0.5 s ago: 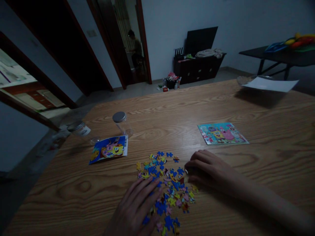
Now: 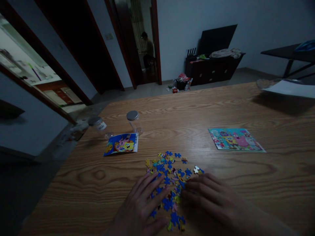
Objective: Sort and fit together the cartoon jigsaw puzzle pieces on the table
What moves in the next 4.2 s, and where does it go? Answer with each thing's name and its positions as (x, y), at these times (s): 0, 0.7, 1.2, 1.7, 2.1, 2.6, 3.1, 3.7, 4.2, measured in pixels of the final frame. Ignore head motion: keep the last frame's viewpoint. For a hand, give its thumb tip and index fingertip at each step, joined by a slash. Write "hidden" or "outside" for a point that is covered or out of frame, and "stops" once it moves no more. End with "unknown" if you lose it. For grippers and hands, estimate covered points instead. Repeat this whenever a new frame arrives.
pile of jigsaw puzzle pieces: (171, 188) (170, 188) (169, 186) (168, 186) (173, 185) (173, 183) (174, 180) stops
left hand: (163, 215)/(170, 190) (158, 200)/(162, 176) (159, 194)/(161, 172) (154, 173)/(157, 156) (157, 212)/(152, 167) (170, 210)/(160, 162) (179, 202)/(177, 163) (177, 203)/(176, 166) (167, 204)/(159, 162)
right hand: (196, 206)/(182, 193) (196, 235)/(172, 206) (176, 214)/(172, 201) (184, 189)/(179, 185) (195, 167)/(188, 160) (187, 208)/(184, 161) (188, 207)/(178, 168) (187, 202)/(179, 168) (188, 198)/(186, 160)

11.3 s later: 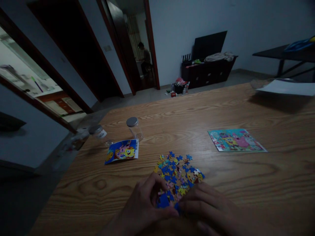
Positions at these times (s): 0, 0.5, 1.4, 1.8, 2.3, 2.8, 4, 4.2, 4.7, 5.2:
blue jigsaw edge piece: (164, 203) (182, 213) (192, 191) (193, 188) (192, 187) (181, 145) stops
left hand: (179, 216)/(164, 193) outside/(171, 193) (164, 172)/(166, 171) (164, 175)/(165, 174) (163, 178)/(166, 177) (167, 183)/(169, 180) (166, 183)/(168, 181) (166, 183)/(168, 180) (166, 182)/(168, 180) (171, 192)/(168, 180)
right hand: (197, 224)/(177, 212) (200, 233)/(184, 231) (199, 195)/(191, 190) (200, 191)/(190, 186) (198, 192)/(189, 183) (187, 148)/(181, 144) (183, 147)/(179, 145) (181, 150)/(179, 146) (182, 147)/(180, 148) (186, 144)/(181, 145)

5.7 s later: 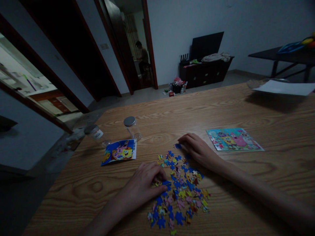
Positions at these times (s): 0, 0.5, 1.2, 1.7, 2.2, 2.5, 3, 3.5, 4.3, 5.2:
left hand: (166, 188)/(165, 182) (165, 179)/(166, 177) (158, 167)/(162, 167) (155, 166)/(159, 168) (157, 172)/(160, 175) (160, 176)/(164, 178) (161, 181)/(166, 181) (154, 180)/(157, 186) (160, 200)/(167, 204) (167, 203)/(167, 204)
right hand: (185, 144)/(179, 145) (186, 143)/(180, 145) (189, 152)/(180, 155) (190, 153)/(183, 157) (189, 150)/(183, 153) (197, 163)/(189, 162) (195, 187)/(187, 184) (190, 190)/(186, 186) (195, 190)/(191, 192) (201, 174)/(199, 175)

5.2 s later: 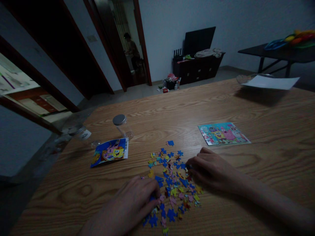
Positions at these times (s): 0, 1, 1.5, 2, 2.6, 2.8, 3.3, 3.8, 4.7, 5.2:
blue jigsaw piece: hidden hidden (183, 166) (184, 167) (186, 165) (186, 169) (185, 170) (185, 171) (187, 176) (187, 180)
blue jigsaw piece: hidden hidden hidden hidden (177, 167) (177, 168) (178, 170) (180, 173) (181, 175) (181, 180)
left hand: (159, 201)/(159, 202) (165, 177)/(166, 175) (179, 170)/(176, 166) (179, 170)/(176, 168) (176, 169)/(179, 163) (177, 169)/(182, 163) (176, 170)/(184, 163) (180, 173)/(187, 165) (178, 173)/(188, 166) (178, 177)/(192, 170)
right hand: (192, 170)/(190, 171) (185, 169)/(184, 168) (184, 168)/(185, 167) (186, 169)/(185, 167) (188, 163)/(186, 168) (190, 167)/(183, 171) (189, 169)/(185, 180) (189, 168)/(187, 174) (187, 177)/(191, 188) (189, 179)/(189, 187)

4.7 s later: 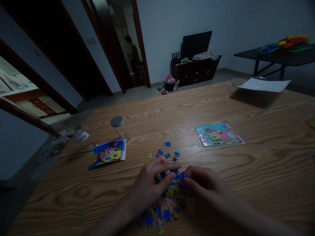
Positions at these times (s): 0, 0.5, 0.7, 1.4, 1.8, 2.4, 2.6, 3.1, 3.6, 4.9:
blue jigsaw piece: (182, 176) (183, 181) (184, 183) (183, 182) (183, 183) (181, 181) (182, 181) (181, 182) (182, 184) (180, 178)
left hand: (174, 174)/(183, 166) (174, 177)/(187, 170) (175, 179)/(188, 173) (178, 182)/(184, 174) (179, 183)/(179, 175) (177, 180)/(177, 172) (178, 178)/(176, 173) (178, 183)/(177, 172) (179, 181)/(176, 172) (176, 176)/(177, 170)
right hand: (182, 177)/(186, 188) (184, 179)/(185, 187) (185, 180)/(187, 192) (186, 184)/(189, 193) (184, 183)/(190, 194) (183, 179)/(185, 189) (184, 179)/(186, 188) (184, 182)/(184, 189) (183, 185)/(187, 195) (183, 177)/(187, 188)

